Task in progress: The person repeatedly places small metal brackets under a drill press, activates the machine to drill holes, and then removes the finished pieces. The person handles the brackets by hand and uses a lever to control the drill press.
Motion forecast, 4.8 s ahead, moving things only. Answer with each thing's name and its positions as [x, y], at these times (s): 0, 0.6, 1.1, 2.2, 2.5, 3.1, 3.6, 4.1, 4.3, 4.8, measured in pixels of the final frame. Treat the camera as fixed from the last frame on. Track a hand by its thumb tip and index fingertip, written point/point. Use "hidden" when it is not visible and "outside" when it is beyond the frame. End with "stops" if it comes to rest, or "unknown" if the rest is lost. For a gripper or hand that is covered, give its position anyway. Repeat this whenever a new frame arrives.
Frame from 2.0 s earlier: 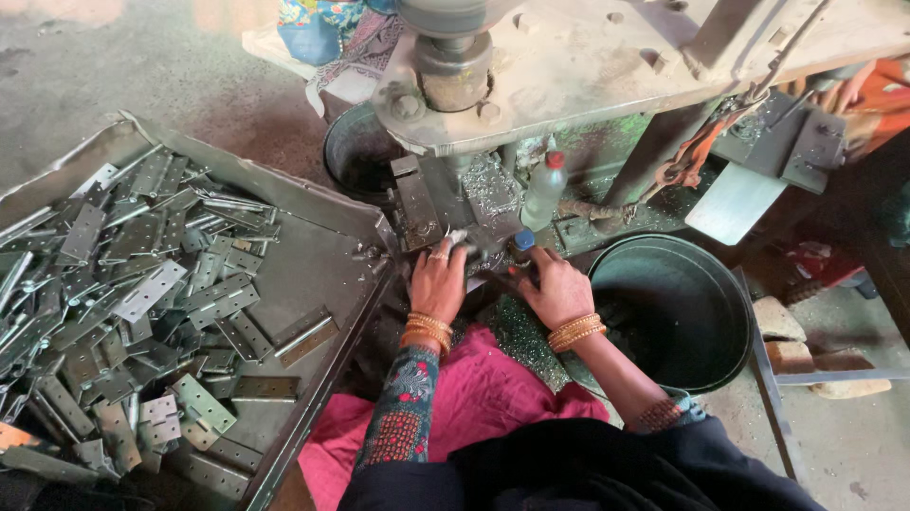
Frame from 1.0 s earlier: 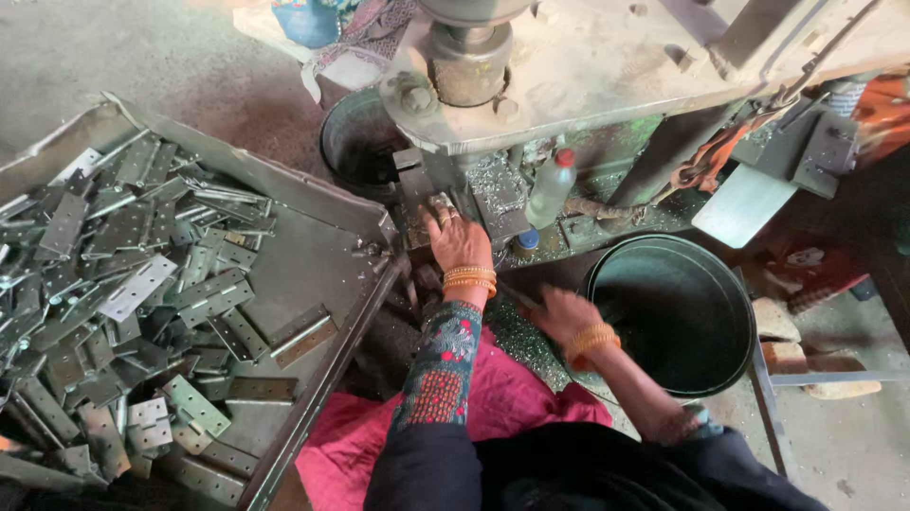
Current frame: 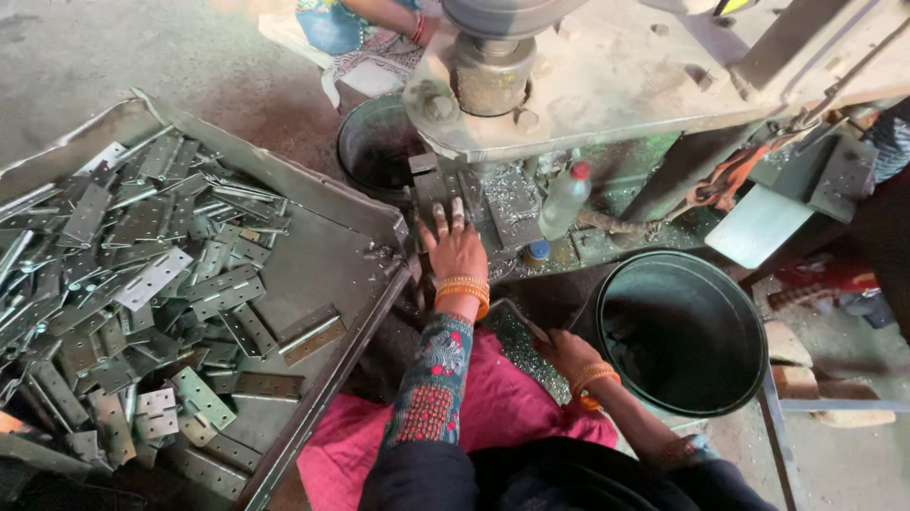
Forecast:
metal drill press lever handle: [535, 329] [533, 314] [541, 310] [529, 316] [537, 325] [531, 313] [530, 326] [532, 287] [533, 285] [532, 301]
brownish steel hinge: [310, 335] [310, 335] [319, 310] [472, 249] [461, 219] [457, 203] [455, 187] [468, 262] [491, 217] [467, 249]
left hand: [473, 231]/[469, 225] [411, 284]/[408, 263] [347, 310]/[312, 300] [488, 272]/[476, 257] [482, 243]/[470, 225] [469, 231]/[464, 222] [468, 215]/[464, 201] [476, 278]/[480, 267] [502, 225]/[501, 211] [483, 265]/[475, 246]
right hand: [532, 335]/[546, 334] [546, 321]/[562, 304] [554, 314]/[564, 297] [529, 337]/[550, 314] [530, 331]/[545, 324] [530, 339]/[550, 341] [532, 338]/[547, 339] [538, 282]/[554, 266] stops

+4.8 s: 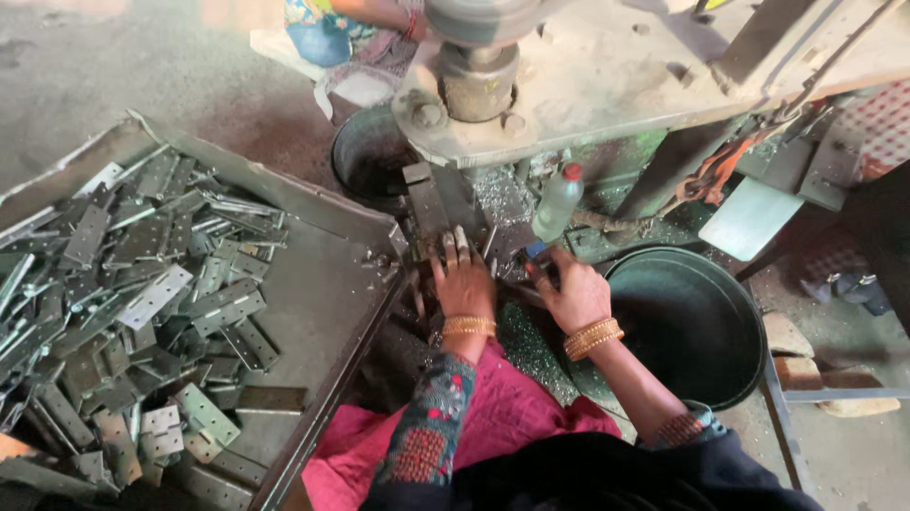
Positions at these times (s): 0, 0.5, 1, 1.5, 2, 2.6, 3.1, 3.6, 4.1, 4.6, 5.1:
metal drill press lever handle: [529, 287] [523, 272] [530, 296] [535, 318] [541, 306] [530, 300] [535, 297] [529, 297] [533, 320] [536, 319] [536, 307]
brownish steel hinge: [462, 238] [459, 207] [452, 205] [449, 190] [451, 168] [450, 179] [450, 179] [450, 179] hidden hidden hidden
dark steel hinge: [252, 345] [252, 345] [252, 345] [252, 345] [252, 345] [274, 311] [408, 250] [457, 223] [446, 216] [453, 196] [451, 180]
left hand: [480, 254]/[471, 235] [482, 239]/[473, 240] [478, 232]/[464, 210] [465, 209]/[456, 183] [468, 195]/[460, 173] [296, 324]/[276, 311] [404, 261]/[401, 242] [484, 239]/[462, 226] [475, 232]/[465, 222] [470, 219]/[465, 198] [476, 204]/[467, 191]
right hand: [530, 261]/[544, 254] [527, 282]/[549, 269] [537, 327]/[552, 322] [536, 321]/[551, 323] [540, 317]/[557, 317] [546, 288]/[550, 269] [544, 281]/[554, 273] [527, 319]/[549, 308] [533, 325]/[553, 327] [534, 322]/[544, 322] [537, 310]/[550, 299]

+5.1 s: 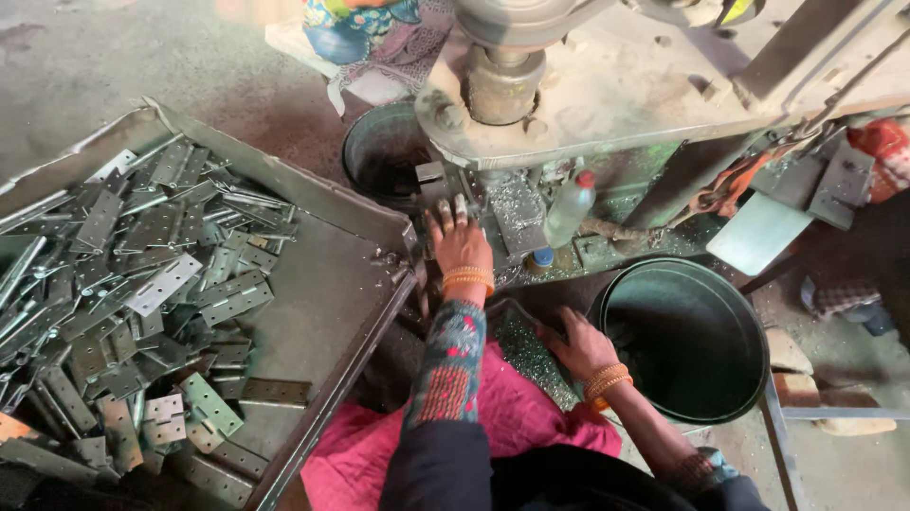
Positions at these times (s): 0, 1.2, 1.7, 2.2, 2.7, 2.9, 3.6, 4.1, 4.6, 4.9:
metal drill press lever handle: [539, 326] [524, 290] [531, 320] [535, 343] [536, 338] [545, 339] [538, 306] [528, 308] [521, 309] [521, 312]
dark steel hinge: [459, 202] [473, 235] [457, 229] [453, 223] [447, 209] [457, 202] stops
grey steel hinge: [236, 298] [236, 298] [236, 298] [236, 298] [236, 298] [236, 298] [346, 316] [469, 249] [471, 254] [474, 260]
left hand: [482, 225]/[473, 212] [489, 262]/[482, 261] [476, 251]/[469, 240] [470, 240]/[461, 223] [472, 228]/[456, 206] [442, 286]/[434, 274] [341, 324]/[340, 317] [485, 275]/[476, 268] [493, 281]/[479, 265] [488, 272]/[486, 249]
right hand: [540, 330]/[553, 319] [531, 301]/[546, 283] [537, 353]/[555, 349] [535, 349]/[547, 350] [542, 351]/[557, 348] [552, 336]/[567, 309] [541, 316]/[562, 298] [524, 324]/[545, 311] stops

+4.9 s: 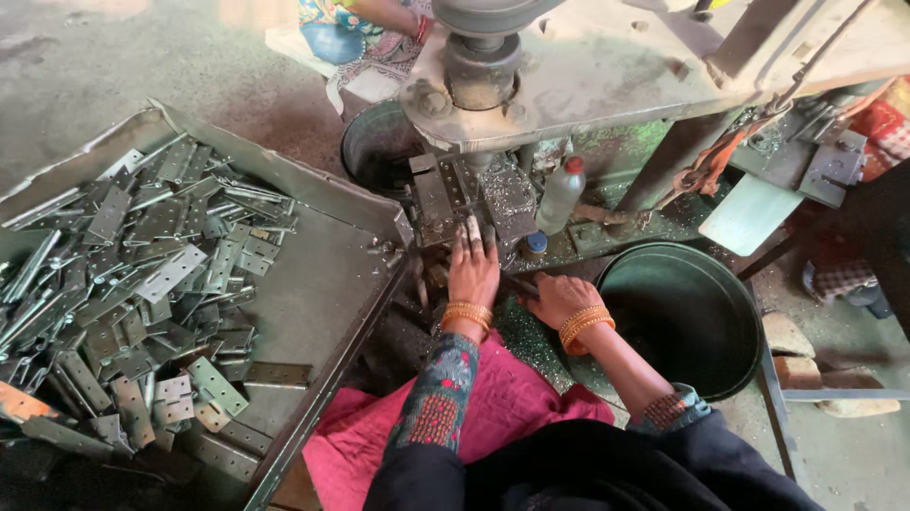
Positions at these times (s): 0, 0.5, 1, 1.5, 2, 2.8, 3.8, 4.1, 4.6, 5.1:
metal drill press lever handle: [522, 288] [522, 283] [525, 287] [537, 318] [532, 304] [531, 300] [520, 278] [538, 318] [530, 299] [536, 306]
grey steel hinge: [473, 231] [475, 215] [475, 226] [462, 217] [455, 196] [441, 180] [467, 212] [464, 213] [451, 199] [454, 200]
left hand: [489, 249]/[487, 227] [481, 244]/[486, 222] [504, 260]/[490, 239] [488, 230]/[474, 226] [475, 223]/[468, 214] [462, 211]/[456, 202] [485, 235]/[477, 234] [480, 230]/[469, 213] [473, 222]/[469, 219] [474, 224]/[469, 221]
right hand: [525, 298]/[542, 282] [523, 304]/[546, 291] [528, 304]/[544, 286] [533, 319]/[548, 318] [537, 321]/[550, 320] [535, 319]/[550, 308] [531, 298]/[540, 272] [536, 327]/[551, 326] [532, 320]/[549, 321] [532, 320]/[541, 318]

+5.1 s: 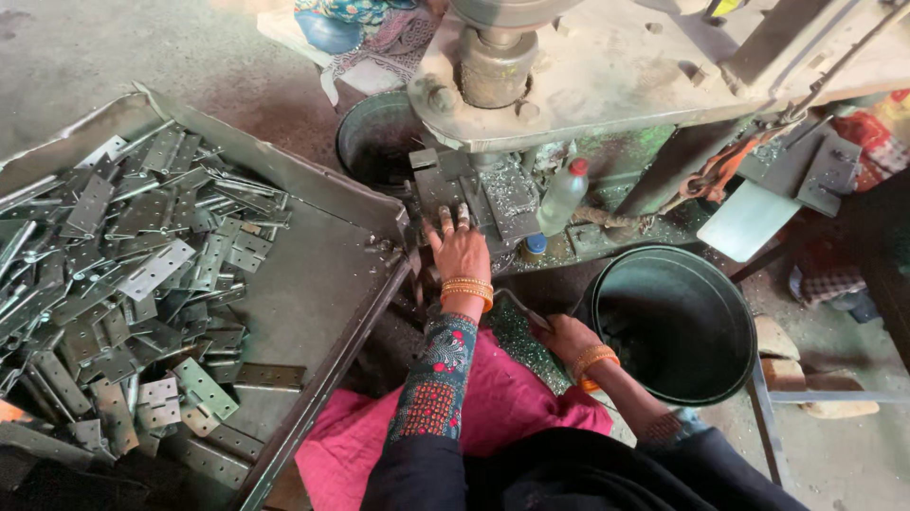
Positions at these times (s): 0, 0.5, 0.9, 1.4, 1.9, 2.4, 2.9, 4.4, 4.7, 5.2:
metal drill press lever handle: [532, 317] [528, 325] [530, 330] [531, 303] [543, 308] [541, 263] [524, 273] [531, 318] [528, 313] [525, 300]
grey steel hinge: [459, 207] [455, 199] [454, 186] [461, 187] [461, 187] [461, 187] [461, 187] hidden hidden hidden
folded brownish steel hinge: [270, 376] [270, 376] [270, 376] [253, 379] [268, 367] [441, 312] [461, 231] [457, 199] [458, 197] [466, 239]
left hand: [476, 232]/[470, 228] [467, 218]/[462, 204] [472, 211]/[463, 201] [277, 374]/[262, 356] [279, 376]/[282, 351] [438, 313]/[435, 292] [478, 241]/[470, 230] [473, 224]/[466, 209] [473, 227]/[467, 210] [476, 258]/[470, 245]
right hand: [529, 331]/[537, 329] [530, 327]/[544, 330] [531, 336]/[548, 339] [535, 313]/[553, 308] [511, 321]/[518, 306] [453, 330]/[447, 306] [543, 282]/[546, 280] [532, 336]/[546, 339] [534, 340]/[550, 339] [537, 321]/[552, 307]

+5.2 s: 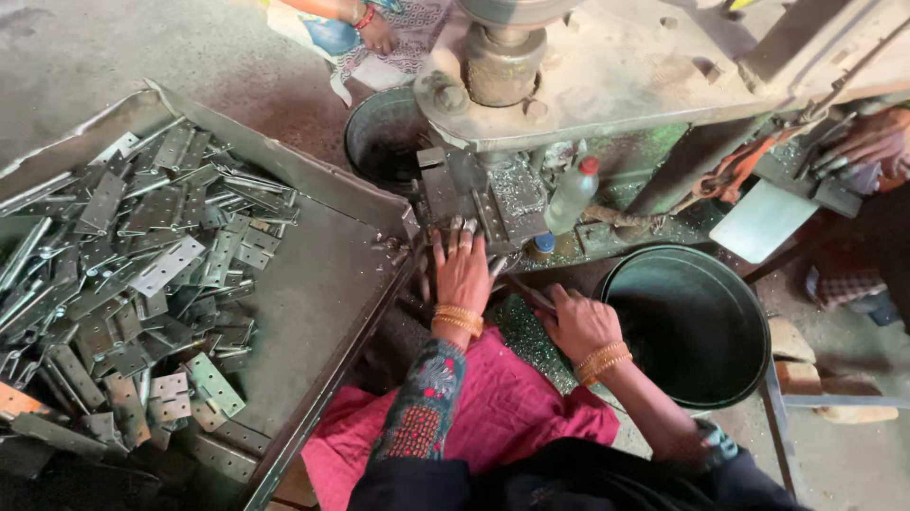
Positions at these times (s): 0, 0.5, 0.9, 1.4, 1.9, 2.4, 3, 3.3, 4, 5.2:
metal drill press lever handle: [532, 295] [534, 299] [537, 306] [537, 327] [538, 326] [543, 322] [529, 285] [532, 285] [542, 268] [528, 292]
folded brownish steel hinge: [472, 234] [481, 219] [473, 218] [464, 206] [462, 201] [455, 189] [461, 173] stops
grey steel hinge: hidden hidden hidden hidden hidden hidden hidden hidden [340, 247] [465, 222]
left hand: [482, 253]/[477, 239] [493, 238]/[486, 237] [491, 234]/[482, 233] [480, 227]/[476, 229] [474, 222]/[470, 208] [476, 222]/[470, 206] [318, 271]/[297, 259] [271, 195]/[263, 179] [347, 255]/[348, 258] [487, 240]/[475, 235]
right hand: [543, 316]/[559, 302] [533, 314]/[556, 298] [535, 326]/[553, 315] [540, 329]/[559, 332] [538, 329]/[558, 325] [543, 339]/[564, 320] [539, 276]/[556, 259] [538, 270]/[551, 251] [544, 267]/[560, 250] [528, 307]/[546, 296]

